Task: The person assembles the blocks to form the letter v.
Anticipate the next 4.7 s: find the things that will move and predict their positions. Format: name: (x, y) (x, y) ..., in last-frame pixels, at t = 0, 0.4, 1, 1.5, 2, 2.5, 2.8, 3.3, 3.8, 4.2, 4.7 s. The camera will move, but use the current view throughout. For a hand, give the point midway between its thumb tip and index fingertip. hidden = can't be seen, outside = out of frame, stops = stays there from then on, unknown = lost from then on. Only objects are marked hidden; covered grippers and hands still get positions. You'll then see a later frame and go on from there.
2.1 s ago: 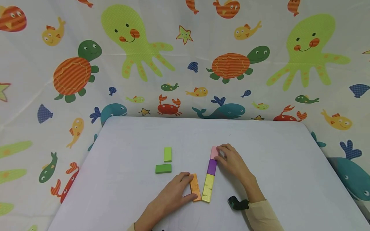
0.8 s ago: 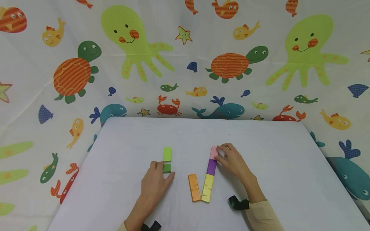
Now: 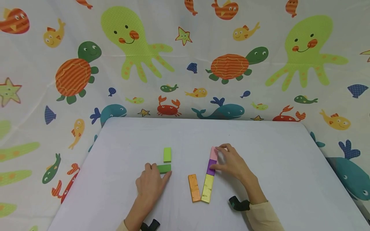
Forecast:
dark green block: (164, 169) (164, 169) (165, 171) (167, 171) (169, 170) (171, 168) (174, 165) (177, 162) (178, 162) stops
left hand: (159, 173) (159, 173) (160, 174) (162, 173) (163, 173) (166, 170) (169, 167) (171, 164) (173, 163) stops
right hand: (210, 158) (209, 164) (209, 168) stops

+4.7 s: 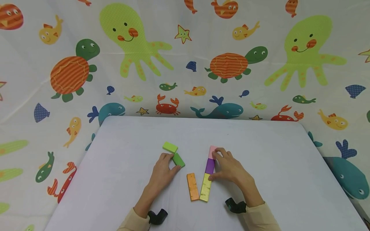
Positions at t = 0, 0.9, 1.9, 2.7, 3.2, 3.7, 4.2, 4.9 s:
dark green block: (179, 160) (181, 162) (183, 162) (185, 164) (186, 164) stops
left hand: (173, 161) (175, 162) (178, 162) (180, 164) (181, 164) stops

